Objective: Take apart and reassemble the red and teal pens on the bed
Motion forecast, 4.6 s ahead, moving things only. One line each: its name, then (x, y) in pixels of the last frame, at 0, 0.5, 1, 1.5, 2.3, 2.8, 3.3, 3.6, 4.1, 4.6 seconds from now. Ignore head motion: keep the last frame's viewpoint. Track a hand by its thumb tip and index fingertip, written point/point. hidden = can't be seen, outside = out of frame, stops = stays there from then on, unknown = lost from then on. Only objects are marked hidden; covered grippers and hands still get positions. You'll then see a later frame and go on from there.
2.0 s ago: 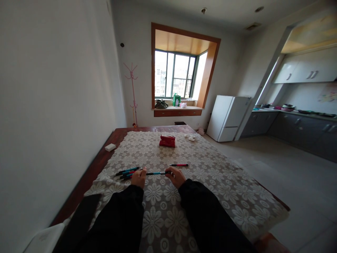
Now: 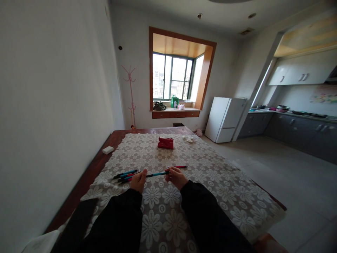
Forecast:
teal pen with black grip: (156, 174) (179, 168) stops
red pen barrel: hidden hidden hidden hidden (160, 180) (160, 181) (163, 172) (162, 175) (161, 178) (164, 177)
left hand: (146, 171)/(144, 182) (143, 178)/(144, 174) (141, 179)/(143, 175) (143, 176)/(147, 174) (155, 181)/(160, 179) (156, 179)/(157, 179) (152, 174)/(152, 176) (152, 176)/(151, 183) (149, 176)/(146, 186) (152, 180)/(149, 187)
right hand: (170, 171)/(167, 172) (187, 167)/(186, 167) (185, 168)/(185, 168) (185, 166)/(184, 166) (162, 186)/(160, 178) (163, 179)/(165, 183) (170, 168)/(173, 177) (169, 168)/(172, 178) (166, 172)/(170, 182) unknown

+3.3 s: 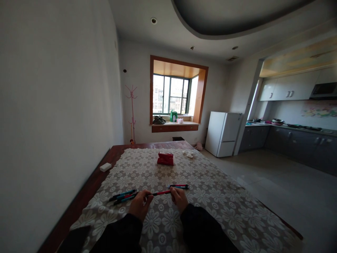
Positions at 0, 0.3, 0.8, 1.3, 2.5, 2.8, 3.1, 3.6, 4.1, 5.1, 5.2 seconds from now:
red pen barrel: (163, 193) (161, 196) (161, 200) (164, 198) (164, 193) (163, 193) (162, 194) (163, 193) stops
black pen grip section: (154, 195) (154, 198) (152, 202) (155, 201) (156, 197) (154, 197) (153, 197) (155, 194) stops
left hand: (152, 195)/(151, 197) (151, 197)/(149, 205) (148, 197)/(144, 210) (151, 202)/(148, 210) (151, 200)/(148, 211) (149, 196)/(145, 214) (148, 195)/(146, 214) (150, 196)/(150, 198) (150, 195)/(151, 198) (152, 197)/(153, 196) (152, 198)/(153, 196)

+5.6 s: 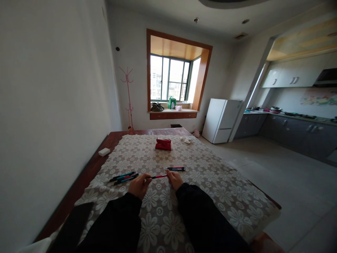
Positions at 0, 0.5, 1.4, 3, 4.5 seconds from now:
red pen barrel: (162, 176) (160, 177) (159, 178) (169, 186) (165, 174)
left hand: (151, 179)/(150, 180) (149, 178)/(147, 186) (151, 179)/(150, 184) (157, 186)/(155, 195) (152, 178)/(152, 179)

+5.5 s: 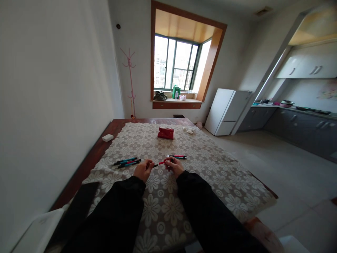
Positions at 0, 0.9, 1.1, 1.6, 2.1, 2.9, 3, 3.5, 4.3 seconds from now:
red pen barrel: (164, 162) (169, 162) (169, 163) (166, 165) (162, 169) (166, 167) (167, 167) (171, 166) (173, 167)
left hand: (153, 163)/(153, 164) (149, 161)/(148, 158) (149, 161)/(148, 158) (150, 161)/(150, 158) (151, 165)/(153, 163) (154, 171)/(155, 169) (154, 170)/(155, 170) (148, 173)/(155, 168) (148, 170)/(155, 166)
right hand: (166, 161)/(165, 161) (170, 158)/(171, 160) (169, 158)/(170, 160) (166, 161)/(167, 163) (162, 167)/(162, 168) (164, 169)/(163, 168) (166, 168)/(164, 168) (168, 168)/(167, 165) (168, 170)/(167, 170)

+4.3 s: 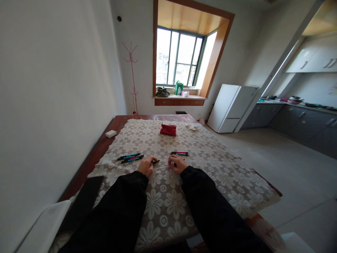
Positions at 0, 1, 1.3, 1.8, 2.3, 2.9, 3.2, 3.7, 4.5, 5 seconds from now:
red pen barrel: (175, 163) (182, 159) (182, 159) (175, 162) (175, 164) (168, 160) (171, 162) (167, 162) (165, 164) (164, 163)
left hand: (151, 166)/(157, 162) (149, 165)/(156, 162) (150, 165)/(157, 162) (149, 166)/(156, 161) (148, 165)/(155, 159) (154, 167)/(158, 164) (154, 167)/(158, 164) (157, 166)/(158, 165) stops
right hand: (171, 166)/(169, 166) (168, 165)/(167, 165) (168, 164)/(167, 164) (174, 165)/(170, 162) (172, 155)/(172, 156) (173, 158)/(173, 157) (176, 159)/(173, 157) (173, 160)/(169, 159) (169, 163)/(166, 162) (169, 163)/(166, 162)

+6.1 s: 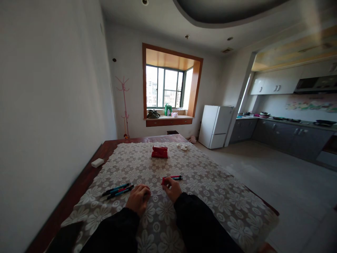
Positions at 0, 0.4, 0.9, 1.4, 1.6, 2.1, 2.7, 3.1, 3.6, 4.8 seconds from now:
red pen barrel: (164, 182) (164, 184) (162, 182) (161, 184) (158, 189) (158, 190) (158, 190) (163, 181) (164, 180) (161, 187)
thin pen ink refill: hidden hidden (151, 183) (152, 186) (151, 190) (152, 191) (152, 192) hidden hidden hidden
left hand: (148, 195)/(151, 196) (145, 189)/(146, 189) (143, 188)/(146, 185) (146, 189)/(148, 188) (148, 191)/(149, 189) (148, 193)/(151, 192) (149, 194)/(151, 192) (141, 193)/(144, 190) (144, 197)/(146, 196) (144, 189)/(146, 189)

